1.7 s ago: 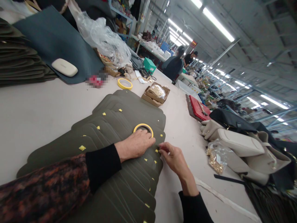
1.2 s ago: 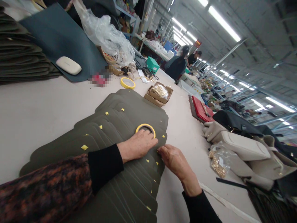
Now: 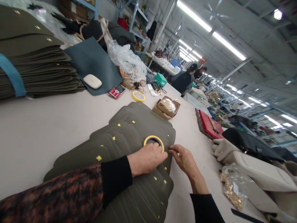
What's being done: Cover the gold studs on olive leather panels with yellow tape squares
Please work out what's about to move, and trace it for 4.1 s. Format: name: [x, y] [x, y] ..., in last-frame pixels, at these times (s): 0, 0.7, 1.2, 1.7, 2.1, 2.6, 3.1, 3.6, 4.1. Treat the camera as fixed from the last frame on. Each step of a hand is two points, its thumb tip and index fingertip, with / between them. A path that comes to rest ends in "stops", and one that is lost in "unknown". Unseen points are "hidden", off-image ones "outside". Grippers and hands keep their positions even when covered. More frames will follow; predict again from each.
yellow tape roll: [154, 145] [151, 145] [65, 164] [4, 209] outside outside outside [18, 195] hidden
stack of olive leather panels: [118, 172] [118, 172] [114, 196] outside outside outside hidden hidden hidden
left hand: [158, 158]/[159, 160] [160, 157]/[161, 157] [79, 189]/[87, 171] outside outside outside outside outside/[18, 211] unknown
right hand: [171, 149]/[169, 149] [160, 141]/[157, 140] [155, 143]/[153, 144] [141, 160]/[143, 168] outside/[107, 192] outside outside outside/[148, 192] outside/[144, 204]

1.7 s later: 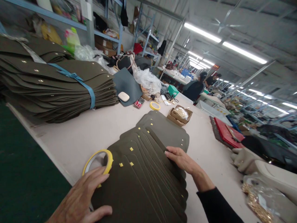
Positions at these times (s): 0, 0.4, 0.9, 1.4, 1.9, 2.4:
yellow tape roll: [97, 165] [95, 166] [95, 169] [75, 154] [112, 153] [115, 143]
stack of olive leather panels: [142, 180] [127, 179] [124, 186] [140, 187] [148, 186] [147, 183]
left hand: [107, 201]/[106, 175] [107, 201]/[102, 180] [106, 202]/[101, 184] [96, 185]/[79, 152] [125, 187]/[114, 159] [135, 195]/[129, 147]
right hand: [164, 151]/[165, 158] [144, 201]/[147, 164] outside/[137, 190] [181, 212]/[165, 184] [172, 197]/[171, 170] [170, 198]/[169, 177]

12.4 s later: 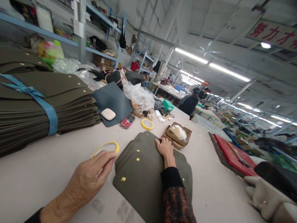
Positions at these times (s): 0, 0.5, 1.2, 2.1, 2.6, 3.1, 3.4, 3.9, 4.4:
yellow tape roll: [105, 152] [106, 155] [108, 155] [106, 160] hidden hidden hidden hidden outside
olive leather panel: [148, 189] [139, 216] outside stops
olive leather panel: [157, 169] [153, 189] outside stops
olive leather panel: [157, 159] [154, 171] [154, 177] [146, 196] outside stops
right hand: [157, 139]/[160, 139] [155, 147]/[159, 145] [163, 143]/[168, 145] [161, 153]/[166, 153] outside unknown

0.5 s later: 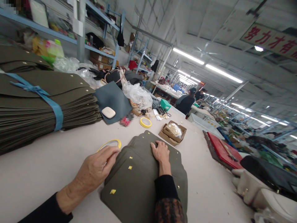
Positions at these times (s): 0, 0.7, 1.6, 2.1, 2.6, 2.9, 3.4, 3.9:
yellow tape roll: [110, 148] [111, 148] [110, 153] outside hidden hidden outside outside
olive leather panel: [139, 198] outside stops
olive leather panel: [151, 177] outside stops
olive leather panel: [151, 165] [151, 171] [144, 187] [146, 219] stops
left hand: [117, 154]/[121, 151] [117, 156]/[122, 153] [116, 156]/[121, 154] outside unknown
right hand: [153, 143]/[157, 142] [160, 140]/[165, 142] [158, 149]/[162, 149] outside unknown

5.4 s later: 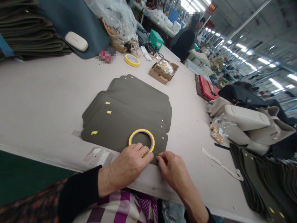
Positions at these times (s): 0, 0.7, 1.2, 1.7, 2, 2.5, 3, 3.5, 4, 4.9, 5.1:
yellow tape roll: [142, 142] [141, 152] [145, 149] [142, 145] [141, 144] [141, 145] [139, 144] [139, 148] [139, 145] [135, 142] [135, 143]
olive leather panel: [123, 136] [120, 142] [120, 142] [120, 142] [120, 142] [119, 142] [116, 152] [117, 156] stops
olive leather panel: [132, 122] [132, 122] [132, 122] [132, 122] [132, 122] [130, 128] [129, 135] [129, 140] stops
left hand: [148, 159]/[147, 161] [148, 168]/[156, 156] [155, 169]/[152, 172] [149, 162]/[148, 163] [148, 162]/[147, 164] [147, 161]/[147, 164] [146, 159]/[156, 153] [145, 164]/[151, 163] [148, 164]/[150, 169] [143, 158]/[141, 161] [142, 159]/[141, 161]
right hand: [160, 158]/[157, 160] [159, 171]/[151, 169] [159, 163]/[157, 167] [162, 151]/[159, 153] [161, 149]/[158, 149] [162, 151]/[158, 151] [159, 160]/[155, 159] [155, 165]/[150, 167] [154, 156]/[154, 160] [158, 148]/[156, 144] [163, 148]/[161, 144]

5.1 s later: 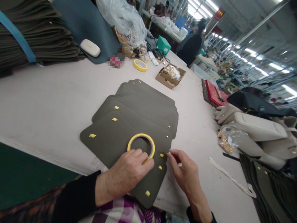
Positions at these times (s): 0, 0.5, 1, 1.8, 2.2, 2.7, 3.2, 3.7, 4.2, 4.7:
yellow tape roll: [141, 149] [142, 149] [142, 156] [149, 147] [147, 143] [146, 144] [148, 142] [153, 146] [150, 147] [155, 144]
olive leather panel: [138, 126] [137, 127] [137, 133] stops
left hand: [148, 166]/[147, 169] [149, 168]/[148, 170] [150, 170]/[162, 154] [159, 163]/[157, 168] [153, 160]/[152, 162] [151, 160]/[152, 162] [155, 156]/[156, 159] [159, 160]/[170, 152] [157, 162]/[161, 162] [161, 161]/[162, 164]
right hand: [170, 156]/[168, 151] [163, 154]/[158, 157] [164, 168]/[158, 163] [166, 159]/[163, 162] [168, 145]/[166, 148] [171, 146]/[172, 141] [166, 146]/[164, 147] [170, 162]/[165, 156] [168, 163]/[163, 164] [173, 149]/[171, 152]

